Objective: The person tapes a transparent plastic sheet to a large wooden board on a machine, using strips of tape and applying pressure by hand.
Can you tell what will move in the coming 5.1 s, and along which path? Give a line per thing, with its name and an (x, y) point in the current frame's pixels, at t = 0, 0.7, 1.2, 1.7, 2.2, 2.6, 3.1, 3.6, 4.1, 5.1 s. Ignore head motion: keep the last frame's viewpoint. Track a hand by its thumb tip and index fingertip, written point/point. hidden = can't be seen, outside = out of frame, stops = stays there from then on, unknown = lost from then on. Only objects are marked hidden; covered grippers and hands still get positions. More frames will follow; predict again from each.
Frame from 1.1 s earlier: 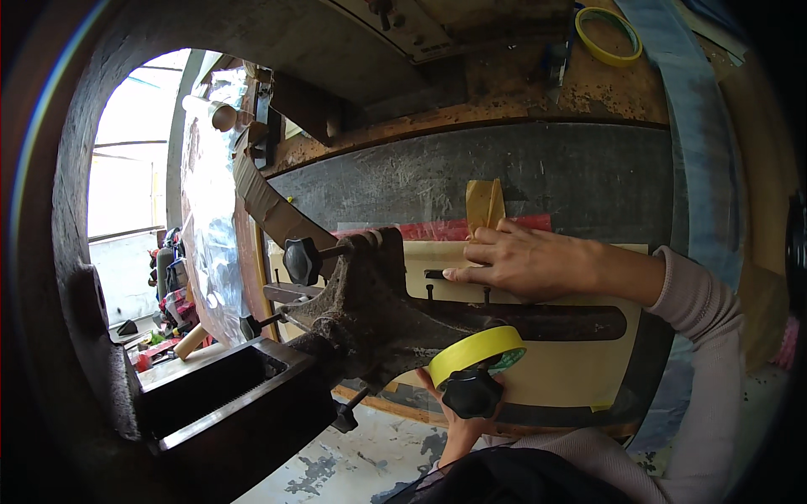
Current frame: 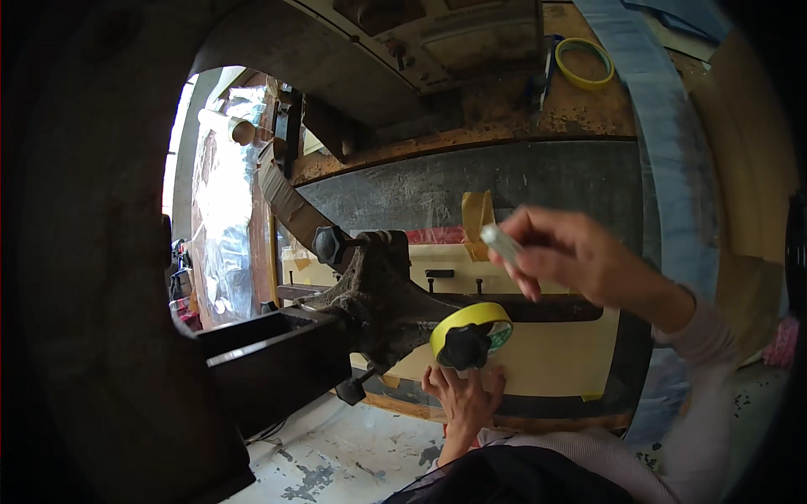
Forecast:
small silver metal bar: (502, 244) (494, 370) (496, 368) (491, 365) (492, 363) (492, 365) (490, 369) (533, 394) (565, 253) (503, 247)
left hand: (496, 372)/(475, 353) (473, 367)/(477, 358) (479, 372)/(475, 369) (479, 377)/(478, 378) (461, 390)/(458, 392) (372, 408)/(360, 404) (341, 441)/(334, 430) (490, 370)/(474, 342) (495, 381)/(466, 361) (496, 390)/(483, 378)
right hand: (516, 270)/(494, 272) (498, 369)/(477, 362) (500, 365)/(482, 369) (499, 362)/(489, 372) (500, 361)/(478, 363) (498, 361)/(488, 372) (495, 368)/(489, 376) (536, 400)/(528, 378) (581, 271)/(577, 250) (522, 263)/(516, 244)

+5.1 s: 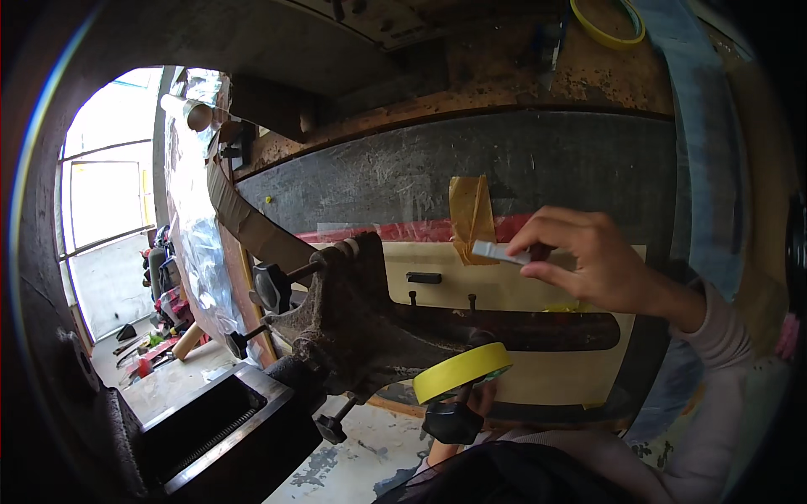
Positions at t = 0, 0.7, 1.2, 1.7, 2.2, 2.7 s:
small silver metal bar: (501, 253) (457, 277) (473, 276) stops
right hand: (525, 274)/(517, 249) (498, 284)/(474, 277) (509, 285)/(494, 281) (508, 287)/(499, 284) (503, 289)/(496, 284) (505, 286)/(494, 279)

